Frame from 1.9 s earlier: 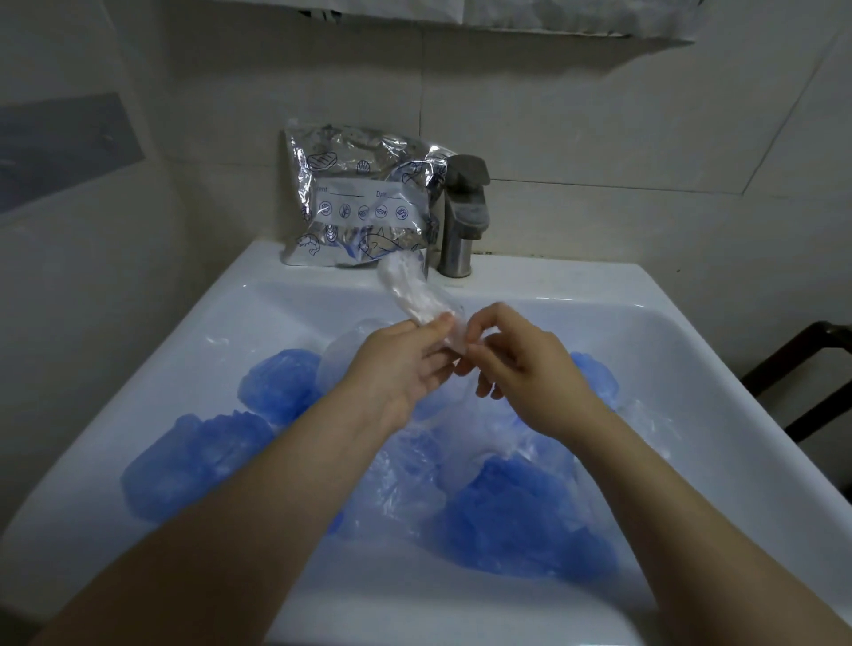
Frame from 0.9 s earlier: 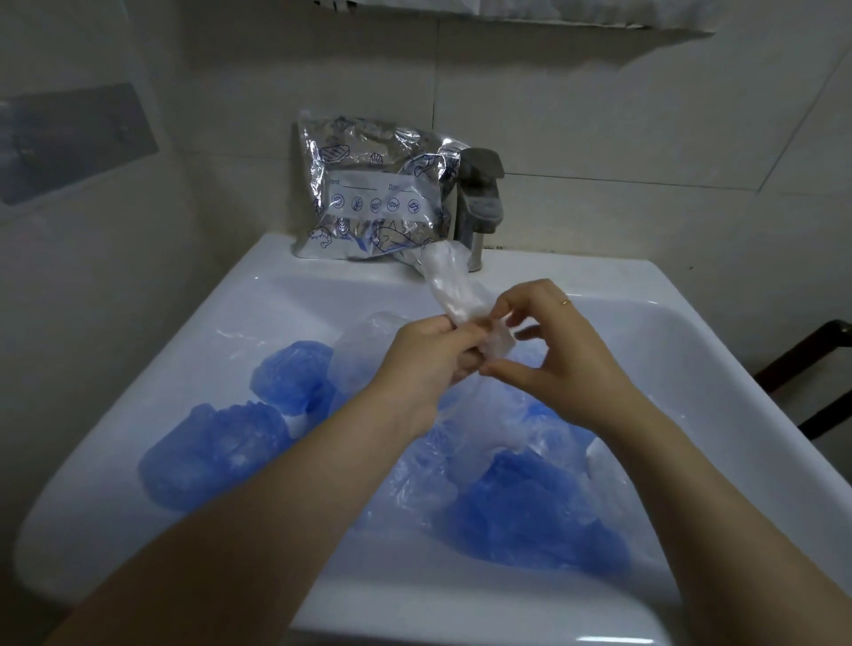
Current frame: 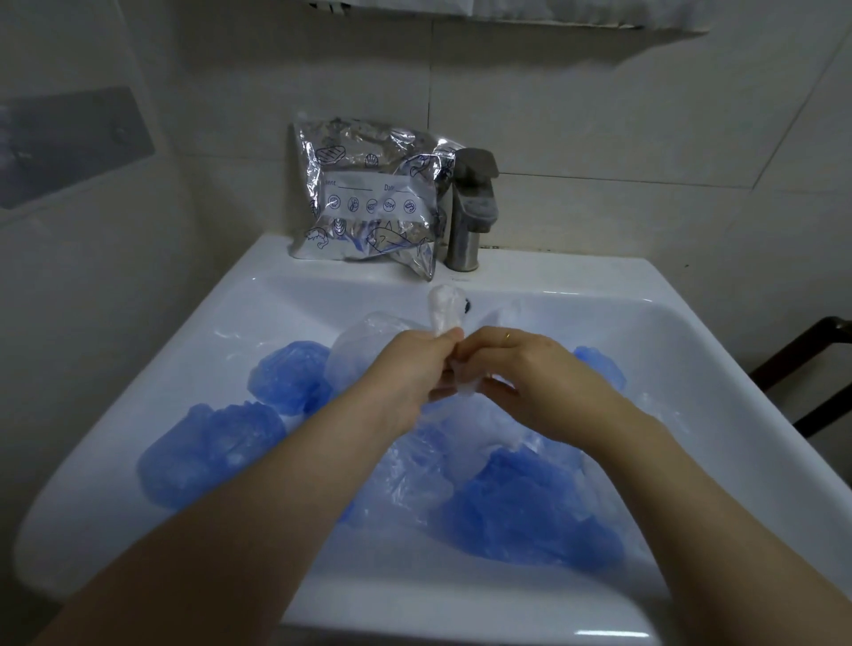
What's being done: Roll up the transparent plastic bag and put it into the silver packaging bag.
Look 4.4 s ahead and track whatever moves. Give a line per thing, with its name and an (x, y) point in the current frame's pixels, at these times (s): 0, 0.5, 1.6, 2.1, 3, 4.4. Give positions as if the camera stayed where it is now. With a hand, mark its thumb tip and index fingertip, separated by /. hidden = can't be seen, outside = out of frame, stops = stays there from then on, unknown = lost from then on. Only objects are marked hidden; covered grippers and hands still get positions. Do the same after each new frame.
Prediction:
transparent plastic bag: (450, 320) (484, 320) (481, 318) (446, 187) (385, 126) hidden
transparent plastic bag: (365, 348) (365, 348) (365, 348) (365, 348) (365, 348) (437, 262)
left hand: (460, 327)/(476, 345) (484, 336)/(513, 345) (498, 324)/(507, 311) (413, 154)/(428, 154) (359, 147)/(359, 149) (489, 250)/(470, 225)
right hand: (476, 384)/(460, 379) (494, 325)/(490, 320) (494, 309)/(500, 292) (448, 190)/(448, 188) (383, 115)/(390, 108) (511, 290)/(493, 300)

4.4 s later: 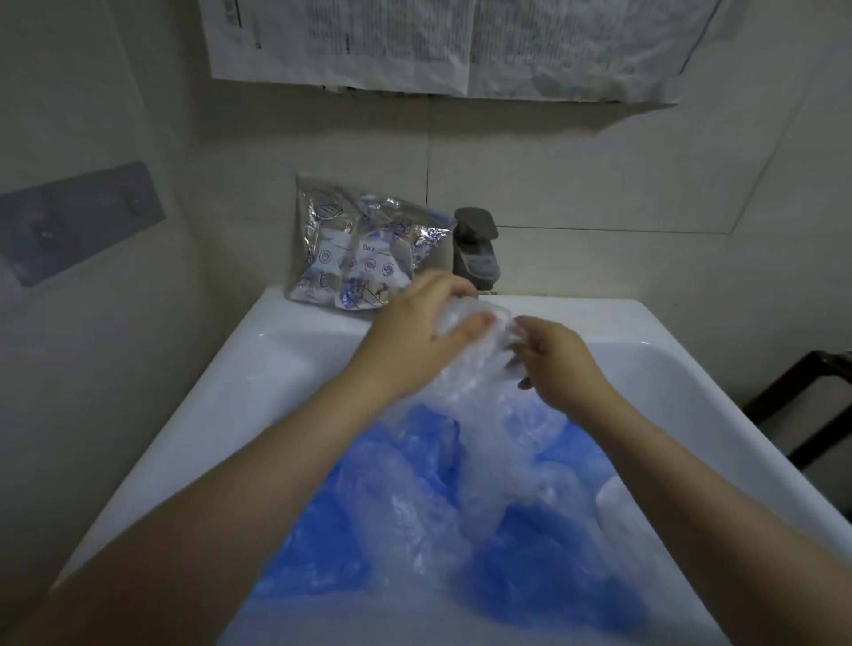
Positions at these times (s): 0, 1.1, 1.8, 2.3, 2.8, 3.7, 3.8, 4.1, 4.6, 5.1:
transparent plastic bag: (466, 353) (472, 374) (472, 349) (493, 352) (459, 373) (468, 409) (467, 399) (485, 383) (466, 386) (478, 361)
left hand: (500, 317)/(477, 288) (382, 333)/(412, 335) (390, 336)/(426, 333) (419, 343)/(451, 340) (395, 347)/(390, 348) (409, 362)/(405, 328) (407, 354)/(396, 327) (396, 340)/(409, 346) (378, 330)/(394, 330) (381, 320)/(396, 315)
right hand: (517, 344)/(500, 355) (552, 346)/(537, 363) (570, 332)/(552, 347) (480, 384)/(498, 376) (525, 364)/(515, 356) (520, 397)/(526, 409) (512, 377)/(516, 370) (555, 342)/(557, 346) (541, 354)/(528, 371) (568, 331)/(546, 319)

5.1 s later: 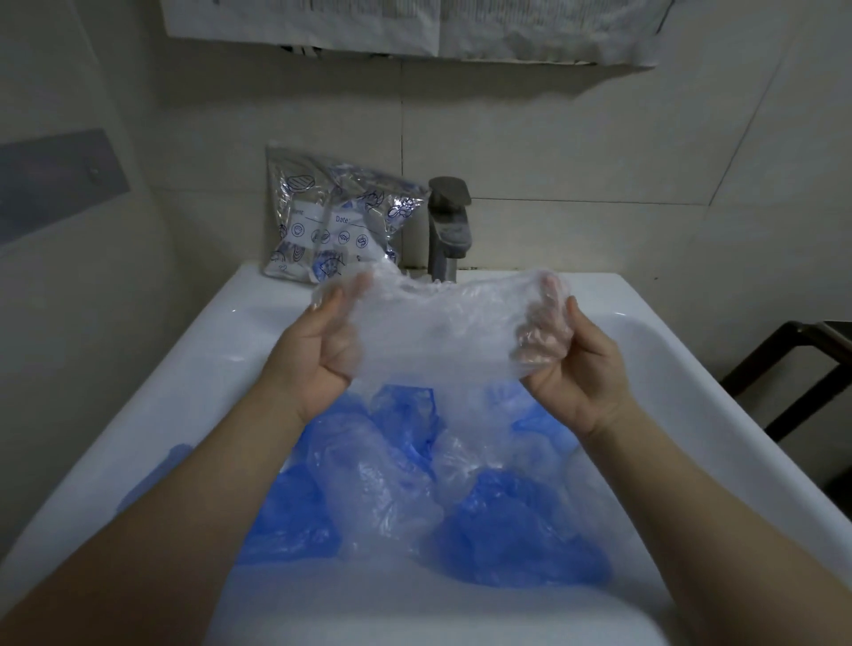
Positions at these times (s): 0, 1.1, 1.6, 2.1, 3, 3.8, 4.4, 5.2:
transparent plastic bag: (443, 324) (464, 262) (467, 287) (457, 262) (490, 376) (461, 373) (463, 365) (468, 366)
left hand: (348, 287)/(363, 281) (421, 324)/(437, 329) (422, 323)/(427, 340) (411, 339)/(430, 325) (414, 360)/(437, 327) (430, 345)/(433, 316) (421, 327)/(430, 322) (427, 351)/(439, 317)
right hand: (536, 294)/(514, 283) (441, 347)/(436, 333) (471, 354)/(464, 368) (490, 336)/(466, 322) (492, 333)/(494, 337) (505, 339)/(500, 321) (512, 329)/(505, 335) (507, 345)/(496, 338)

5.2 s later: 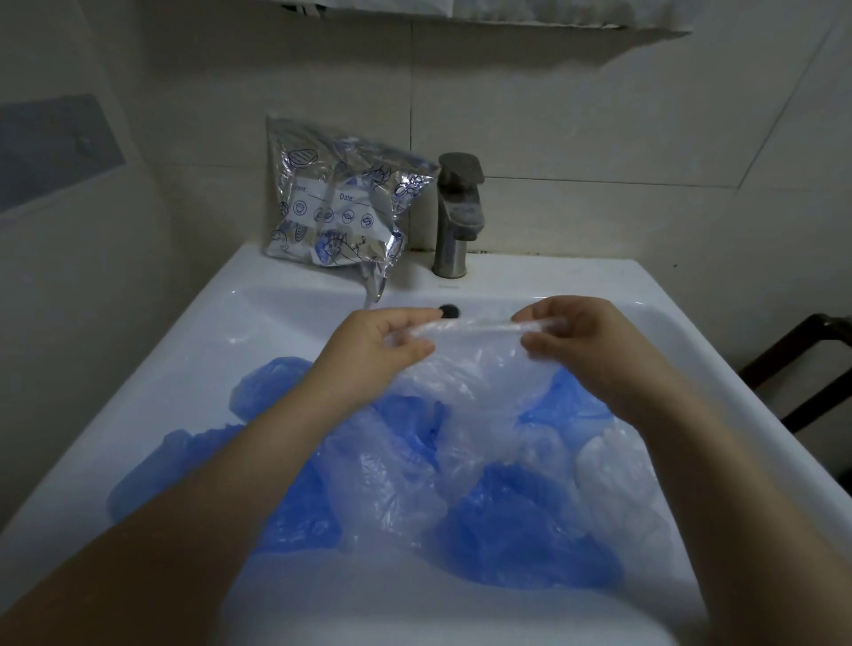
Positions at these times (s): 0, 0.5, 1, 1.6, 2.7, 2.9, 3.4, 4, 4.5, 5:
left hand: (434, 340)/(447, 304) (411, 311)/(429, 288) (435, 340)/(444, 310) (439, 349)/(450, 347) (437, 360)/(450, 324) (439, 351)/(453, 338) (438, 324)/(469, 293) (445, 349)/(438, 333) (446, 345)/(449, 344) (422, 347)/(450, 358)
right hand: (518, 335)/(507, 328) (542, 317)/(519, 304) (503, 309)/(513, 339) (518, 368)/(505, 349) (494, 357)/(511, 343) (503, 366)/(510, 358) (540, 341)/(526, 343) (491, 330)/(503, 344) (509, 349)/(512, 356) (515, 349)/(501, 348)

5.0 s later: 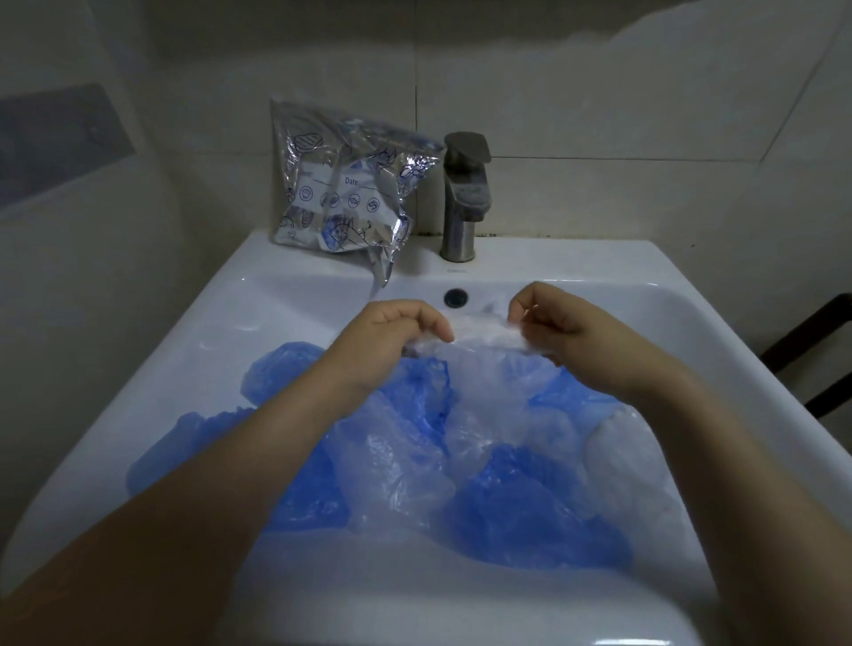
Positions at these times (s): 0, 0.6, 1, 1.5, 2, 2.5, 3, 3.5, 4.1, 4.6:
transparent plastic bag: (479, 334) (436, 324) (417, 276) (407, 290) (443, 296) (478, 367) (515, 340) (506, 353) (475, 329) (453, 293)
left hand: (429, 330)/(456, 340) (393, 306)/(393, 294) (470, 314)/(486, 328) (435, 303)/(452, 306) (470, 338)/(475, 342) (460, 417)/(469, 423) (466, 363)/(510, 328) (458, 363)/(492, 341) (466, 369)/(499, 307) (459, 331)/(473, 279)
right hand: (523, 331)/(508, 329) (486, 341)/(492, 342) (466, 328)/(469, 330) (463, 378)/(436, 356) (452, 351)/(484, 360) (488, 344)/(499, 335) (538, 306)/(545, 297) (521, 345)/(520, 342) (494, 311)/(508, 258) (457, 341)/(456, 329)

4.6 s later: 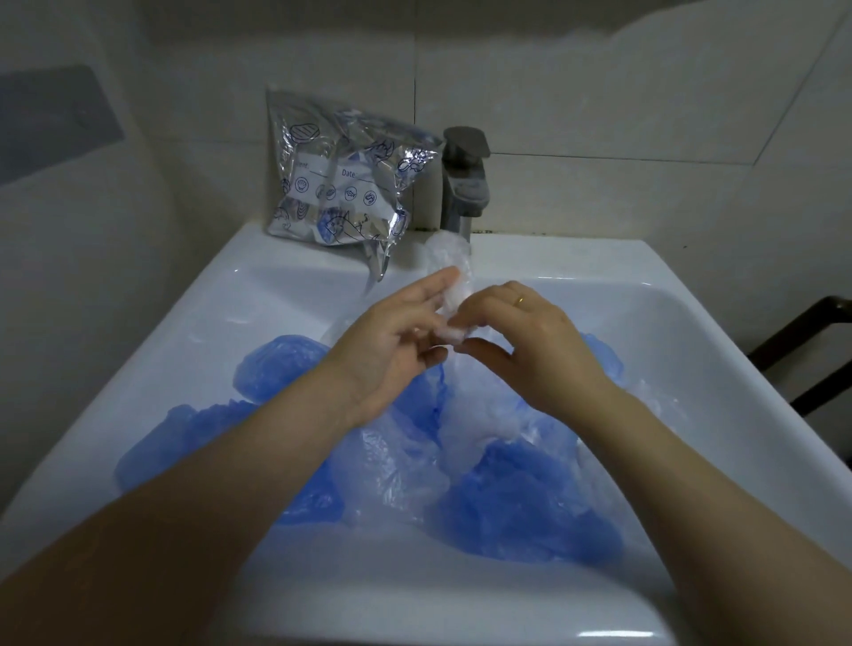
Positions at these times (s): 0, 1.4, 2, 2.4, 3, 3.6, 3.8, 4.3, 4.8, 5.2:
silver packaging bag: (346, 173) (346, 173) (346, 173) (346, 173) (356, 185) (330, 159) (344, 163) (344, 176) (330, 159) (343, 168)
transparent plastic bag: (450, 286) (445, 327) (459, 322) (439, 303) (442, 83) hidden hidden hidden hidden hidden
transparent plastic bag: (482, 406) (482, 406) (482, 406) (482, 406) (482, 406) (482, 406) (482, 406) (482, 406) (483, 363) (502, 322)
left hand: (456, 325)/(471, 273) (449, 303)/(464, 301) (472, 344)/(482, 328) (437, 316)/(427, 295) (368, 151)/(390, 118) (338, 162)/(340, 155) (346, 167)/(341, 161) (365, 128)/(359, 124) (386, 176)/(392, 143) (519, 308)/(492, 289)
right hand: (454, 334)/(453, 323) (449, 337)/(451, 340) (464, 316)/(474, 330) (428, 284)/(425, 285) (442, 82)/(441, 72) (354, 125)/(357, 125) (371, 141)/(376, 154) (404, 200)/(413, 216) (502, 336)/(497, 335) (518, 285)/(526, 270)

